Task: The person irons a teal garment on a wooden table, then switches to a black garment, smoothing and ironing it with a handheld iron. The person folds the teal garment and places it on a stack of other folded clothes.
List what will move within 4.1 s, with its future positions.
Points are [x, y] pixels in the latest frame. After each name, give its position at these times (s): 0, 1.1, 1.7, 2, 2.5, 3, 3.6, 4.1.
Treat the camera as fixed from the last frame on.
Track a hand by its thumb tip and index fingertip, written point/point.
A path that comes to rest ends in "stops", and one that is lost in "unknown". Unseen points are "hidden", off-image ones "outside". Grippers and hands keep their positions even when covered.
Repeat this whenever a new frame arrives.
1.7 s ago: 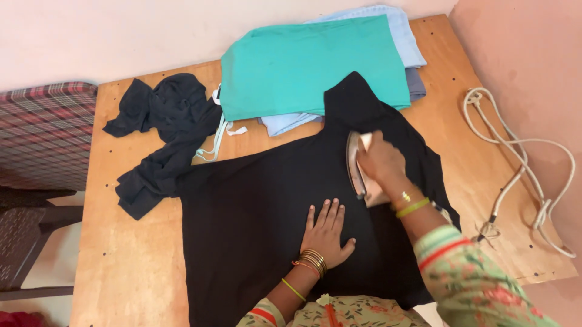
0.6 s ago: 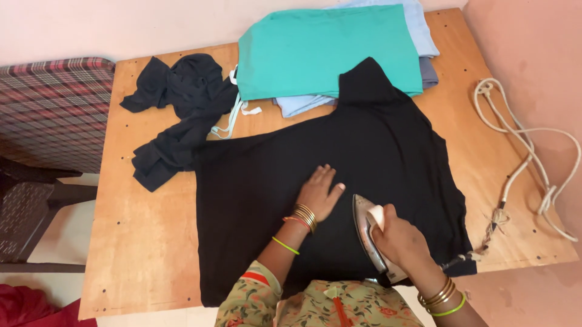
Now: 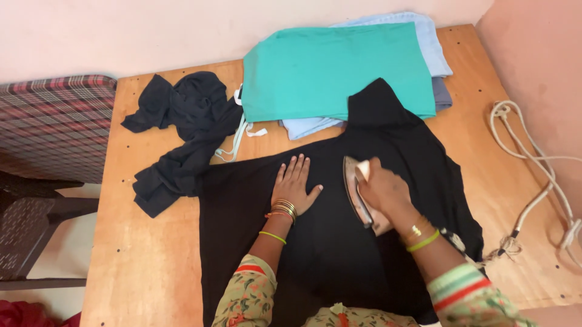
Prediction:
white corded clothes iron: [366, 194] [371, 279] [352, 222] [332, 165] [353, 217] [386, 277] [376, 222] [360, 162]
left hand: [320, 186]/[306, 157] [318, 184]/[305, 161] [316, 179]/[299, 159] [315, 180]/[297, 160] [315, 178]/[297, 157] [316, 170]/[300, 152] [311, 171]/[295, 152] [312, 174]/[294, 155]
right hand: [358, 171]/[373, 169] [369, 271]/[379, 260] [346, 207]/[359, 198] [325, 144]/[338, 137] [346, 199]/[355, 190] [384, 264]/[396, 253] [370, 207]/[385, 200] [348, 137]/[362, 134]

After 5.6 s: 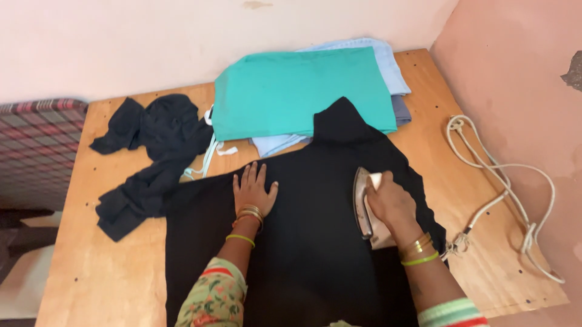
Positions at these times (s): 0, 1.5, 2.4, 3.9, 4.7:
white corded clothes iron: [373, 207] [401, 266] [416, 212] [296, 245] [299, 165]
black short-sleeved T-shirt: [307, 232] [307, 232] [311, 222] [326, 235] [326, 235]
left hand: [275, 184]/[263, 165] [340, 279]/[336, 244] [378, 270]/[374, 237] [244, 231]/[232, 206] [241, 223]/[220, 200]
right hand: [368, 181]/[383, 183] [401, 240]/[415, 232] [415, 184]/[433, 185] [284, 218]/[303, 217] [287, 138]/[305, 136]

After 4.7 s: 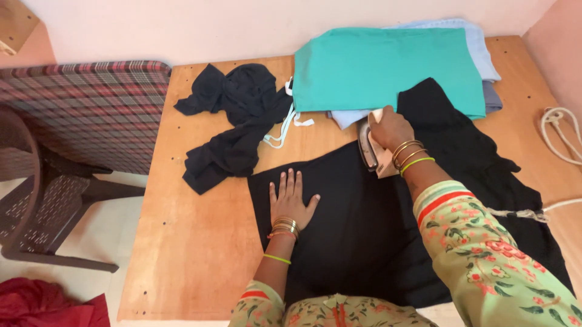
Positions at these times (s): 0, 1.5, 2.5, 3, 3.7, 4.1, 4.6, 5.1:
white corded clothes iron: [377, 145] [376, 153] [371, 246] [342, 160] [371, 261] [352, 218] [335, 171] [411, 263]
left hand: [317, 196]/[296, 171] [306, 191]/[287, 168] [304, 192]/[286, 168] [306, 190]/[287, 167] [302, 192]/[285, 168] [300, 190]/[284, 168] stops
right hand: [371, 116]/[387, 116] [371, 125]/[387, 124] [365, 231]/[379, 224] [334, 138]/[347, 134] [366, 251]/[375, 239] [344, 206]/[354, 196] [325, 153]/[338, 146] [416, 244]/[419, 226]

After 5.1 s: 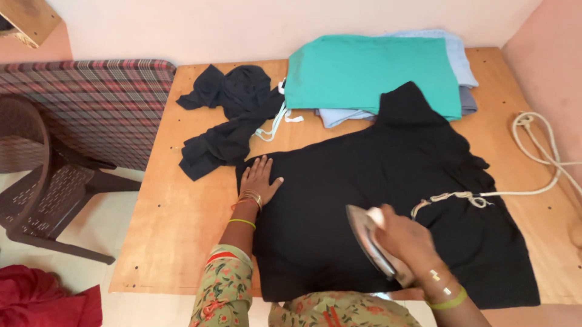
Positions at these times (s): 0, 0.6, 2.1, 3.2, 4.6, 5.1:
white corded clothes iron: [377, 243] [557, 296] [403, 229] [421, 244] [424, 235] [408, 160]
left hand: [281, 179]/[268, 159] [370, 187]/[363, 160] [349, 213]/[332, 195] [336, 175]/[322, 154] [321, 173]/[314, 159] [324, 174]/[313, 161]
right hand: [381, 225]/[387, 210] [569, 289]/outside [399, 216]/[411, 210] [419, 229]/[433, 225] [424, 223]/[438, 223] [404, 135]/[418, 142]

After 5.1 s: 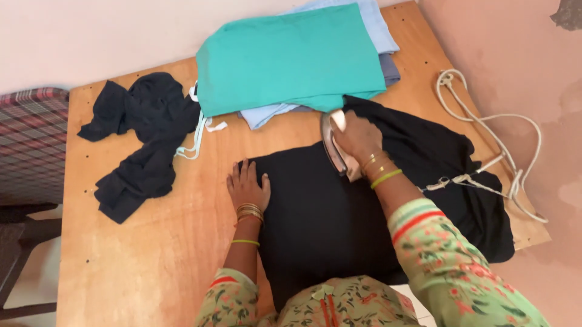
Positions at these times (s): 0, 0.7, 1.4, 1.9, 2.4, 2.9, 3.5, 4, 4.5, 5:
white corded clothes iron: [341, 146] [367, 239] [325, 150] [353, 231] [333, 175] [340, 213] [361, 215] [340, 141] [355, 220] [347, 214]
left hand: [265, 175]/[252, 163] [262, 174]/[250, 162] [263, 175]/[251, 163] [262, 174]/[250, 161] [262, 172]/[248, 157] [262, 175]/[247, 159] [302, 172]/[289, 150] [305, 171]/[291, 147] [304, 173]/[288, 144] [277, 186]/[258, 164]
right hand: [331, 122]/[348, 125] [366, 229]/[381, 225] [318, 131]/[332, 128] [351, 219]/[365, 215] [324, 155]/[340, 155] [334, 199]/[345, 188] [359, 197]/[373, 193] [331, 115]/[346, 120] [352, 208]/[364, 201] [342, 206]/[353, 198]

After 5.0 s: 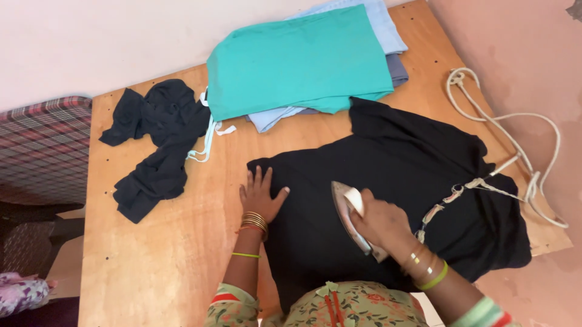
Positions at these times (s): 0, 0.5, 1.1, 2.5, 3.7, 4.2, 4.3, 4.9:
white corded clothes iron: [357, 220] [298, 165] [366, 238] [370, 231] [451, 242] [466, 229] [477, 225] [424, 193]
black short-sleeved T-shirt: [387, 202] [387, 202] [387, 202] [387, 202] [384, 224] [351, 238] [346, 233] [337, 235]
left hand: [287, 190]/[268, 168] [287, 194]/[264, 173] [279, 189]/[260, 174] [261, 193]/[251, 175] [265, 227]/[257, 219] [352, 205]/[347, 180] [390, 218]/[390, 186] [410, 278]/[426, 263]
right hand: [352, 211]/[364, 202] [290, 151]/[299, 143] [360, 229]/[371, 220] [370, 218]/[380, 205] [446, 227]/[450, 223] [464, 216]/[470, 208] [479, 215]/[484, 207] [419, 184]/[428, 174]

